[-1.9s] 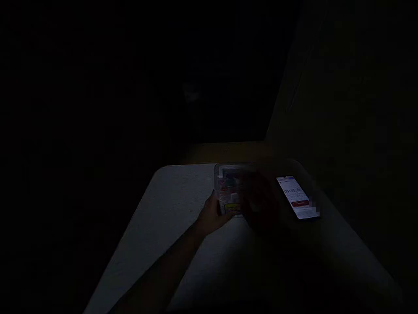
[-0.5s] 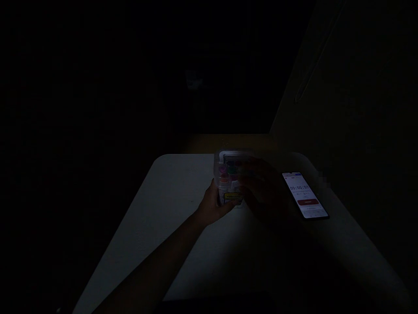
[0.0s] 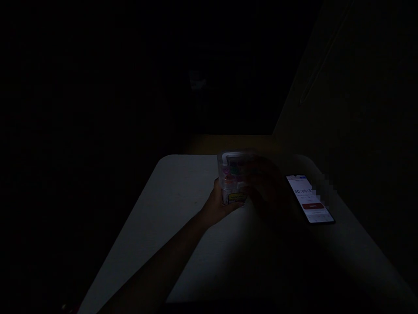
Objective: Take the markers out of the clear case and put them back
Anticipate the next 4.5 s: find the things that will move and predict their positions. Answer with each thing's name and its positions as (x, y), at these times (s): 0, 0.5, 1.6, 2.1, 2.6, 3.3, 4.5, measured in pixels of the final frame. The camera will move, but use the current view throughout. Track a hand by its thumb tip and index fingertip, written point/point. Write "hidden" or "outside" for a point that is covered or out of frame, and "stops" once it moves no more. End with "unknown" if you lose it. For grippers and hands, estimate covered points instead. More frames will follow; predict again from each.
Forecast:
clear plastic marker case: (235, 179) (236, 178) (232, 180) (232, 178) (233, 178) (234, 180) (214, 178)
right hand: (247, 185)/(240, 182) (242, 199)/(244, 195) (248, 183)/(234, 169) (241, 181)/(237, 149) (248, 125)/(246, 108) (246, 147)/(244, 155) (243, 180)/(238, 179)

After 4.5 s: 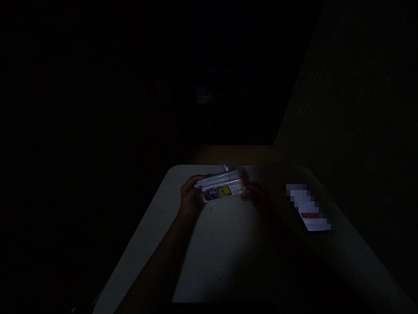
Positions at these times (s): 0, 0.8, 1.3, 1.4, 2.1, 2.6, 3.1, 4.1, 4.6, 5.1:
clear plastic marker case: (220, 186) (213, 188) (212, 188) (213, 187) (213, 187) (215, 189) (213, 188) stops
white marker: hidden (238, 194) (248, 189) (250, 188) (266, 179) stops
white marker: hidden hidden hidden hidden hidden hidden (233, 186) (267, 185) (264, 184) (265, 182)
left hand: (202, 190)/(205, 178) (193, 184)/(196, 181) (191, 182)/(194, 178) (191, 181)/(194, 178) (192, 182)/(195, 177) (195, 182)/(198, 179) (193, 182)/(196, 177) stops
right hand: (246, 189)/(241, 188) (260, 193)/(255, 190) unknown

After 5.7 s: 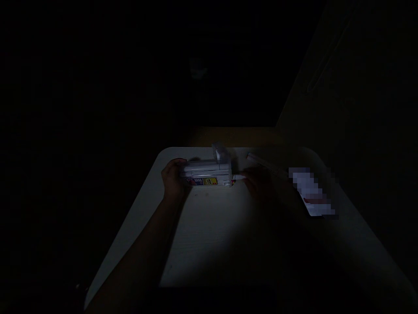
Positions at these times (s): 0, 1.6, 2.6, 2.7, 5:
white marker: (229, 177) (256, 169) stops
right hand: (244, 179)/(239, 174) (258, 177)/(259, 167) unknown

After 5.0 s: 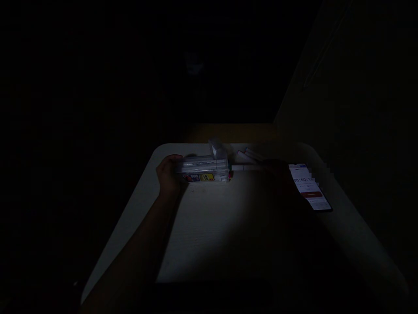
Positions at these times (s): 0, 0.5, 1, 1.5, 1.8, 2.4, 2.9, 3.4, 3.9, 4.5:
white marker: hidden hidden hidden hidden hidden hidden hidden (218, 177) (225, 176) (227, 177)
right hand: (257, 172)/(256, 162) (253, 173)/(254, 163) (250, 171)/(251, 162) (235, 180)/(229, 174) (233, 180)/(231, 176) (231, 178)/(230, 179) (231, 178)/(230, 178) (239, 176)/(236, 177) (238, 178)/(235, 176) (243, 177)/(237, 175)

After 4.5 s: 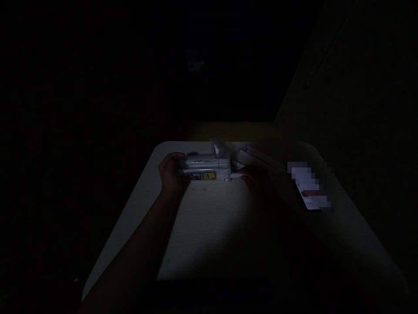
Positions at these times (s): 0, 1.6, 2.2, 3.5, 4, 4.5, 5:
white marker: (227, 175) hidden (252, 172) (256, 168) stops

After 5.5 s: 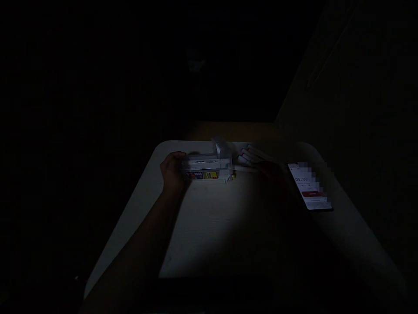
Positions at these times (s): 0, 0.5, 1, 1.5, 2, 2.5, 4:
white marker: (245, 169) (254, 169) stops
white marker: hidden hidden hidden hidden hidden (217, 175) (230, 177)
right hand: (257, 172)/(251, 164) (257, 173)/(253, 167) (255, 172)/(252, 166) (235, 180)/(231, 177) (236, 178)/(231, 177) (237, 178)/(232, 177) (242, 180)/(238, 176)

